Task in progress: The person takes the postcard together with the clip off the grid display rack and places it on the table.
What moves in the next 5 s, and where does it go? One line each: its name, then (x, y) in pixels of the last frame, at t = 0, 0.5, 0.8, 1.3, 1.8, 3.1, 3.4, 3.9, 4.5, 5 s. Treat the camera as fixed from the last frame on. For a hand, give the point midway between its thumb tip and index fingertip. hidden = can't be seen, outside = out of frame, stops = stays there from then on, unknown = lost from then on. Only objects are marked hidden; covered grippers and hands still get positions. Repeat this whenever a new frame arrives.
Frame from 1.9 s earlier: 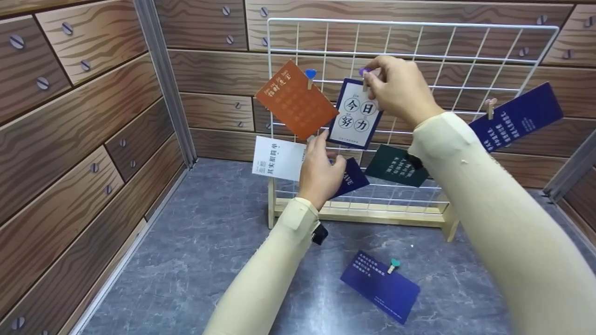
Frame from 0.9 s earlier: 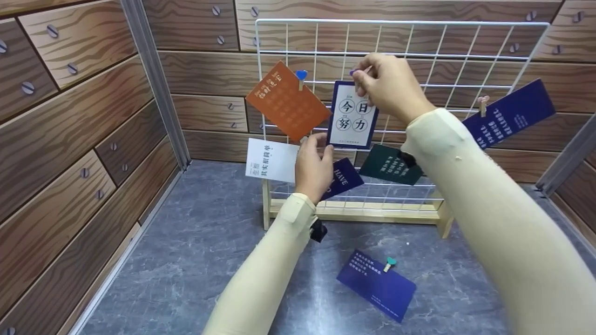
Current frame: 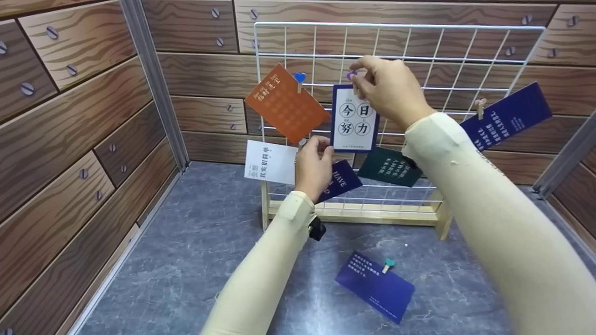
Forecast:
white postcard with blue border and purple clip: (355, 118) (352, 118) (352, 118) (351, 118) (351, 118) (357, 118) (355, 130) (356, 157) (356, 187) (354, 214)
left hand: (339, 150) (336, 150) (336, 150) (335, 149) (333, 148) (336, 149) (334, 158) (329, 174) (328, 194) (332, 209)
right hand: (358, 82) (358, 85) (361, 86) (360, 86) (362, 86) (378, 92) (385, 109) (394, 143) (400, 181) (398, 207)

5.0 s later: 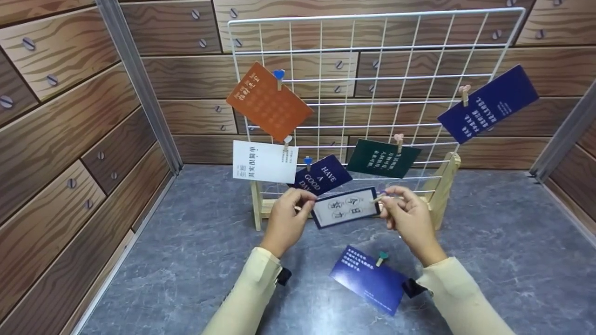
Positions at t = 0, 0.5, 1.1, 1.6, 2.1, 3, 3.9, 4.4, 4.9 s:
white postcard with blue border and purple clip: (346, 207) (343, 227) (323, 235) (315, 243) (312, 244) (311, 252) stops
blue postcard with green clip: (369, 279) (369, 279) (369, 279) (369, 279) (373, 278) (385, 268) stops
left hand: (323, 204) (325, 213) (310, 215) (299, 226) (296, 230) (266, 224) (268, 219) (266, 208) (263, 201)
right hand: (389, 198) (387, 222) (377, 233) (376, 247) (378, 262) (428, 228) (431, 227) (431, 225) (427, 224)

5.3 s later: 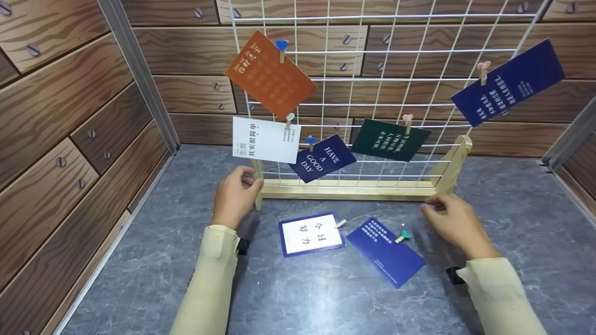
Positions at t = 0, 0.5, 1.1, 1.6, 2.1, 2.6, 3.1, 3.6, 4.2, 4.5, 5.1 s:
left hand: (268, 180) (275, 178) (286, 180) (291, 182) (296, 183) (298, 185) (311, 185) (333, 185) (364, 172) (365, 160) (368, 151)
right hand: (428, 207) (428, 206) (426, 206) (426, 203) (425, 201) (425, 201) (424, 192) (424, 182) (421, 147) (417, 131) (411, 126)

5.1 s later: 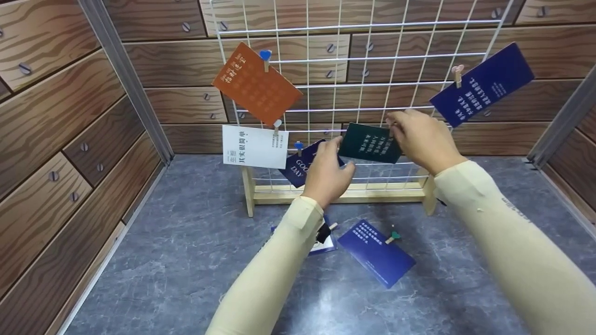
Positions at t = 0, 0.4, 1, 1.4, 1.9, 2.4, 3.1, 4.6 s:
left hand: (354, 154) (355, 153) (356, 151) (352, 147) (354, 145) (355, 143) (355, 142) (358, 155)
right hand: (394, 128) (392, 128) (394, 129) (396, 131) (396, 131) (398, 131) (401, 134) (407, 139)

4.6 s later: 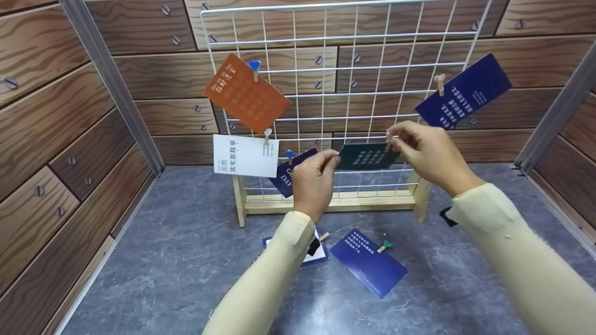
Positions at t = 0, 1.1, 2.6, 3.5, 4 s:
dark green postcard with pink clip: (369, 156) (395, 209) (411, 250) stops
left hand: (347, 162) (376, 214) (331, 217) (301, 200) (297, 198)
right hand: (395, 145) (409, 189) (397, 211) (390, 199) (393, 200)

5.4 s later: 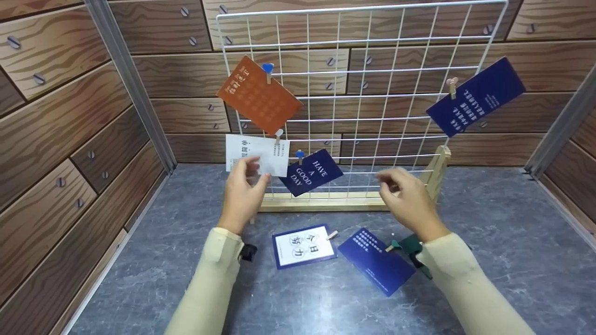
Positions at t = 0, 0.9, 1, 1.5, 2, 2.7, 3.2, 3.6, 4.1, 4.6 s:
orange postcard with blue clip: (260, 95) (260, 95) (260, 95) (259, 97) (258, 97) (260, 98) (260, 100) (258, 97) (264, 109) (275, 137)
left hand: (275, 171) (261, 133) (262, 131) (266, 130) (265, 130) (269, 132) (272, 133) (270, 131) (273, 142) (282, 165)
right hand: (385, 185) (322, 109) (315, 102) (285, 79) (278, 78) (277, 76) (275, 77) (275, 76) (292, 95) (310, 127)

